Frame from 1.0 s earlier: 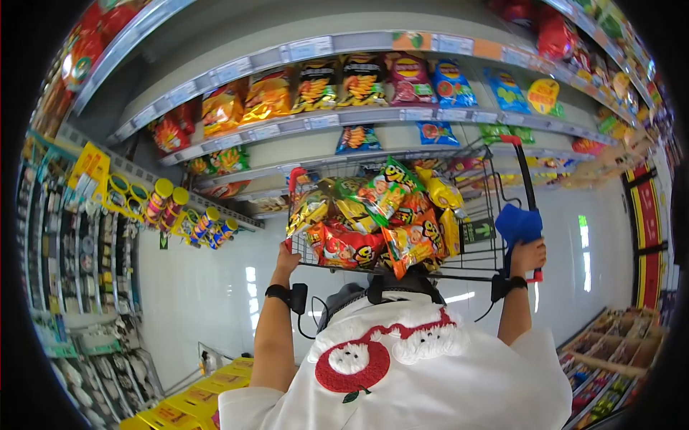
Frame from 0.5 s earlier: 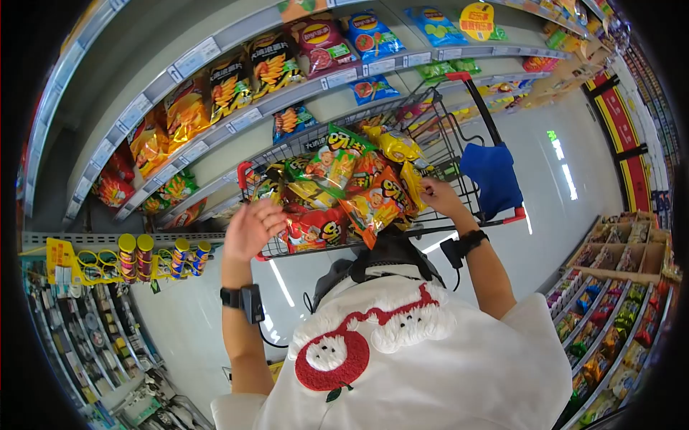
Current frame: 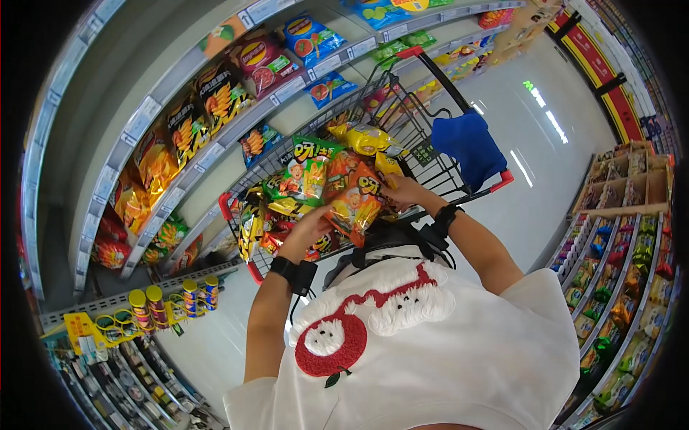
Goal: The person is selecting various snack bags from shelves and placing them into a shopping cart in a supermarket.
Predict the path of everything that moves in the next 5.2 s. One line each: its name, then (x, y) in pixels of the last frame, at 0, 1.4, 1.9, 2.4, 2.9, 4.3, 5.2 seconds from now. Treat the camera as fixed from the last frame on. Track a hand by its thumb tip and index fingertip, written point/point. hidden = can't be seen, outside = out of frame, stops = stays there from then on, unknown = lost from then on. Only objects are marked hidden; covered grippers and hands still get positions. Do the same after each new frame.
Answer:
orange snack bag: (354, 206) (270, 355) (218, 382) (192, 358) (190, 354) (177, 337) (180, 329)
left hand: (330, 206)/(333, 208) (292, 421)/(273, 399) (266, 429)/(239, 415) (236, 409)/(203, 395) (187, 397)/(173, 380) (192, 386)/(174, 367) (189, 378)/(171, 359)
right hand: (381, 191)/(388, 180) (263, 394)/(251, 394) (230, 427)/(200, 399) (208, 413)/(173, 375) (185, 397)/(166, 370) (166, 372)/(156, 350) (164, 366)/(154, 337)

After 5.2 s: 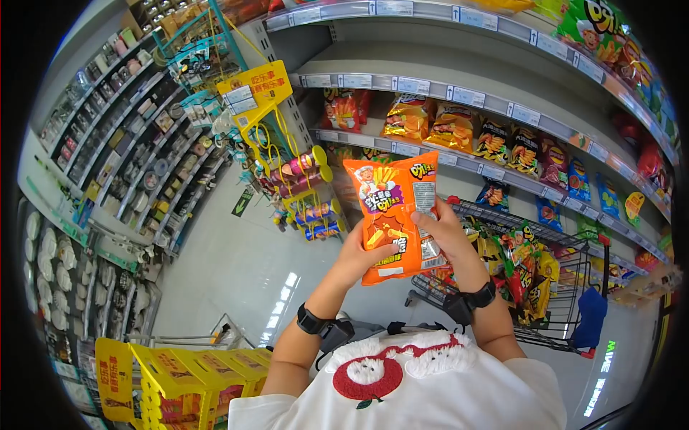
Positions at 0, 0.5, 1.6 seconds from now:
orange snack bag: (396, 217) (388, 229) (413, 224)
left hand: (397, 248)/(387, 218) (362, 262)/(377, 239) (404, 264)/(395, 227)
right hand: (412, 214)/(411, 192) (451, 213)/(409, 208) (426, 231)/(430, 192)

